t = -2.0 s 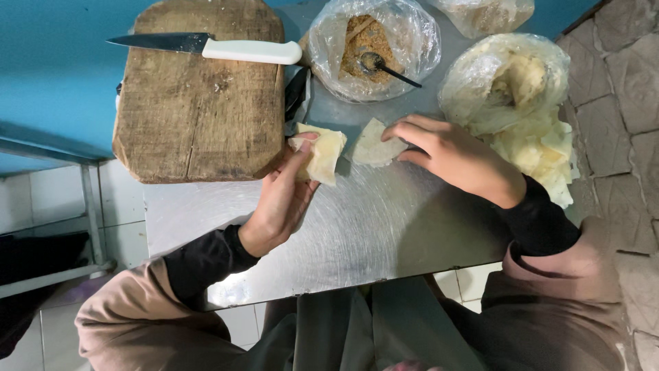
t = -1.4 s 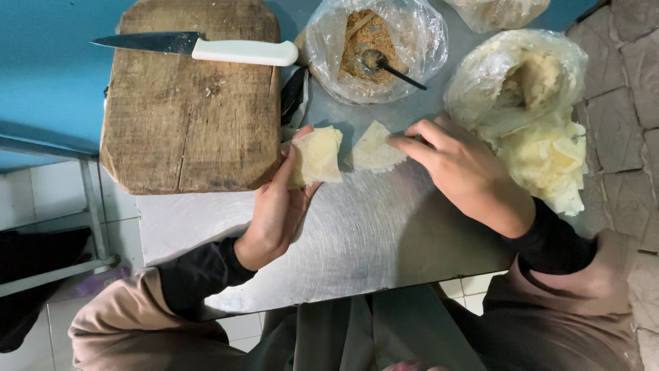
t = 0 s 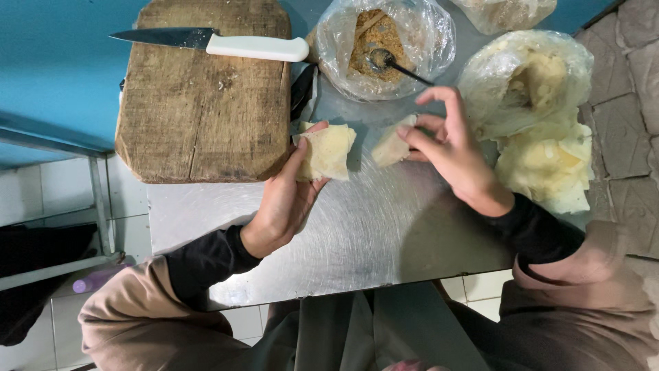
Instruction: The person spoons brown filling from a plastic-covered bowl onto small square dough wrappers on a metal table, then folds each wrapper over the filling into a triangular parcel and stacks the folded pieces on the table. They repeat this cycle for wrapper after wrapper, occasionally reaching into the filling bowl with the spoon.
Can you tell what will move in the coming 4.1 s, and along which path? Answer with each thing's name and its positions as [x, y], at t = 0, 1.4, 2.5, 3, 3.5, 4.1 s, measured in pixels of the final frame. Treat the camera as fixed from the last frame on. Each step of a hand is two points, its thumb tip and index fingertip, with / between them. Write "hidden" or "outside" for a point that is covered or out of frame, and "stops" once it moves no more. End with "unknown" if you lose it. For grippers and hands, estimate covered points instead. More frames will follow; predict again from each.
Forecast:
stack of yellow dough wrappers: [325, 151] [327, 152] [340, 157] [345, 154] [352, 164] [337, 159]
thin pale dough wrapper: [392, 142] [382, 135] [385, 133] [382, 128] stops
thin pale dough wrapper: hidden hidden hidden [356, 178] [373, 194] [388, 180]
left hand: [303, 140]/[326, 125] [304, 140]/[328, 127] [314, 148]/[341, 131] [336, 170]/[360, 177] [332, 162]/[371, 161] [357, 193]/[363, 184]
right hand: [406, 131]/[411, 110] [393, 158]/[390, 149] [388, 162]/[389, 148] [376, 178]/[371, 161] [387, 183]/[385, 177] [396, 182]/[395, 170]

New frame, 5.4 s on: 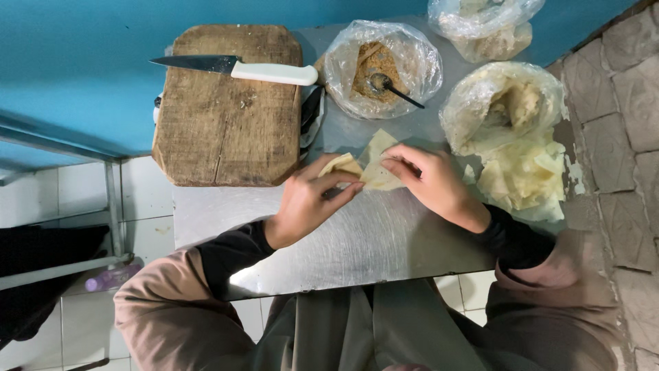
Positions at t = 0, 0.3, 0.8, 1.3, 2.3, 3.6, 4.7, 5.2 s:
stack of yellow dough wrappers: [342, 166] [347, 164] [353, 162] [355, 163] [358, 165] [365, 174] [385, 226] [386, 230]
thin pale dough wrapper: [382, 171] [382, 166] [385, 162] [386, 164] hidden hidden [384, 153] [384, 153]
thin pale dough wrapper: hidden hidden hidden hidden hidden [361, 188] [405, 148] [398, 139]
left hand: [358, 189]/[354, 180] [361, 180]/[357, 172] [367, 172]/[356, 168] [369, 173]/[360, 168] [355, 173]/[343, 126] [347, 185]/[368, 158] [370, 232]/[394, 199] [370, 237]/[401, 199]
right hand: [386, 166]/[387, 155] [383, 157]/[389, 146] [383, 151]/[393, 139] [387, 153]/[397, 141] [392, 166]/[386, 154] [371, 195]/[368, 183] [411, 132]/[409, 132] [401, 128]/[401, 125]

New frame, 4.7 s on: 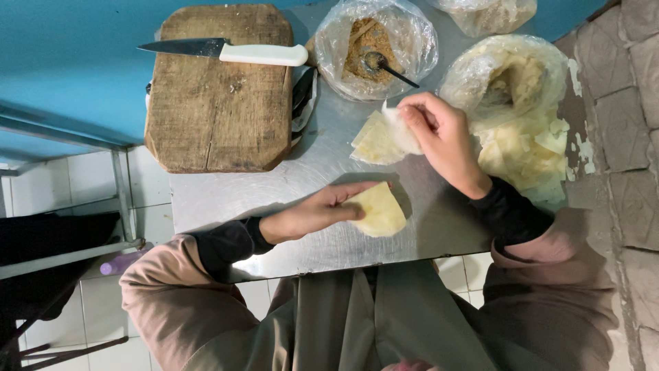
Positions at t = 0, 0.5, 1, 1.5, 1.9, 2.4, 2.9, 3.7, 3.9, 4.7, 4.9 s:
stack of yellow dough wrappers: [378, 209] [378, 214] [373, 214] [371, 215] [375, 216] [377, 214] [378, 214] [379, 213] [379, 212] [376, 191] [365, 177]
thin pale dough wrapper: [401, 130] [393, 120] [369, 152] [373, 153] [378, 147] stops
left hand: [362, 216]/[387, 183] [362, 221]/[393, 182] [356, 220]/[386, 185] [353, 222]/[387, 186] [359, 221]/[392, 188] [359, 220]/[392, 185] [361, 220]/[392, 185] [361, 218]/[392, 184] [362, 218]/[393, 183] [355, 195]/[372, 172] [349, 182]/[366, 162]
right hand: [404, 113]/[401, 113] [393, 109]/[393, 106] [378, 172]/[364, 158] [390, 163]/[384, 151] [406, 168]/[414, 160] [412, 162]/[420, 153] [416, 157]/[422, 152] [419, 162]/[428, 158] [420, 165]/[429, 160] [408, 154]/[416, 144] [383, 192]/[385, 175]

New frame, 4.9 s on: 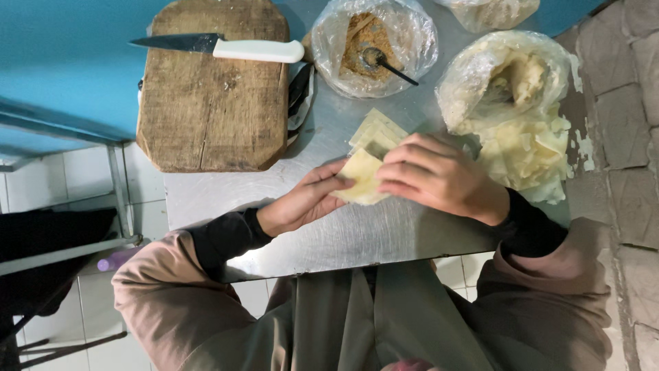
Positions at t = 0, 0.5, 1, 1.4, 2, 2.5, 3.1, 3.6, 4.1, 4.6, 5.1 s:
stack of yellow dough wrappers: [362, 177] [356, 178] [373, 201] [378, 230] [375, 231] [373, 229] [373, 228] [374, 230] [374, 230] [376, 229] [352, 170]
thin pale dough wrapper: hidden [361, 186] [365, 172] [389, 138] [368, 160] stops
left hand: [346, 182]/[363, 162] [353, 205]/[372, 164] [358, 193]/[372, 197] [368, 225]/[386, 214] [367, 225]/[388, 220] [364, 224]/[382, 225] [365, 223]/[383, 223] [366, 225]/[387, 218] [366, 223]/[387, 218] [363, 222]/[381, 215] [333, 165]/[358, 155]
right hand: [381, 193]/[382, 176] [377, 192]/[371, 180] [385, 166]/[376, 161] [397, 147]/[399, 134] [388, 157]/[386, 146] [386, 194]/[378, 170] [378, 150]/[381, 141] [389, 204]/[388, 183] [377, 189]/[383, 181] [375, 194]/[380, 180] [373, 172]/[372, 156]

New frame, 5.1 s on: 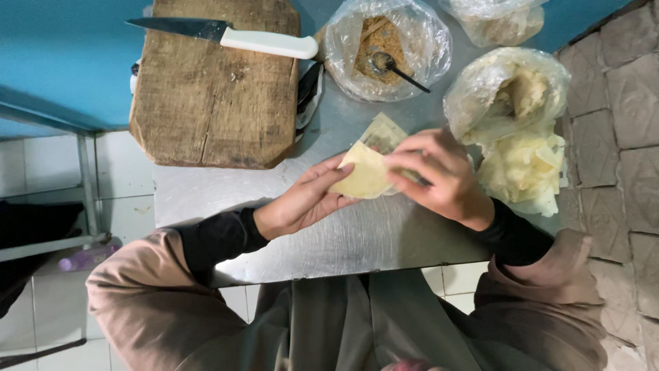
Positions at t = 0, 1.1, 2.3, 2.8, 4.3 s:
stack of yellow dough wrappers: [364, 173] [358, 185] [382, 245] [382, 246] [387, 233]
thin pale dough wrapper: hidden [379, 189] [401, 143] [384, 190] [422, 194]
left hand: [344, 167]/[368, 159] [365, 199]/[380, 178] [374, 253]/[398, 237] [372, 252]/[396, 237] [377, 233]/[396, 199]
right hand: [387, 176]/[389, 160] [372, 199]/[378, 180] [410, 144]/[407, 133] [403, 213]/[390, 190] [417, 160]/[423, 152]

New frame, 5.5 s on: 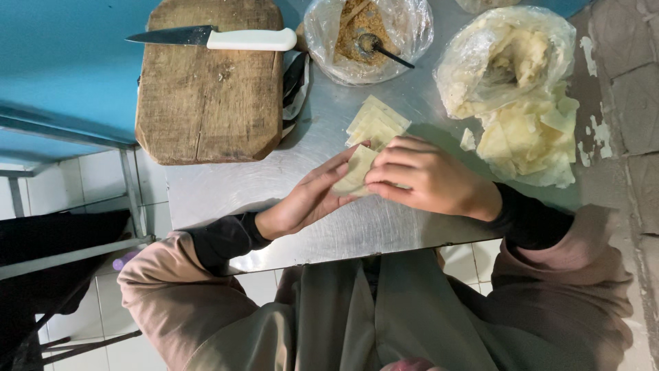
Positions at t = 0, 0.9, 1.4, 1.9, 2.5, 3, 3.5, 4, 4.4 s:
stack of yellow dough wrappers: [358, 172] [376, 197] [374, 218] [373, 225] [372, 227] [364, 247] [370, 251] [380, 252] [379, 214]
thin pale dough wrapper: [362, 173] [386, 156] [402, 139] [368, 166] [378, 180] [371, 180] [372, 177] [379, 180] [379, 180]
left hand: [340, 168]/[363, 148] [364, 206]/[376, 162] [363, 217]/[385, 199] [364, 220]/[382, 197] [361, 223]/[379, 193] [355, 242]/[382, 222] [363, 246]/[392, 230] [370, 247]/[398, 224] [358, 212]/[374, 193]
right hand: [373, 194]/[370, 183] [400, 140]/[392, 137] [411, 125]/[404, 122] [390, 183]/[382, 172] [401, 210]/[394, 184] [392, 212]/[384, 192] [397, 210]/[381, 194] [408, 204]/[402, 197] [418, 210]/[410, 202]

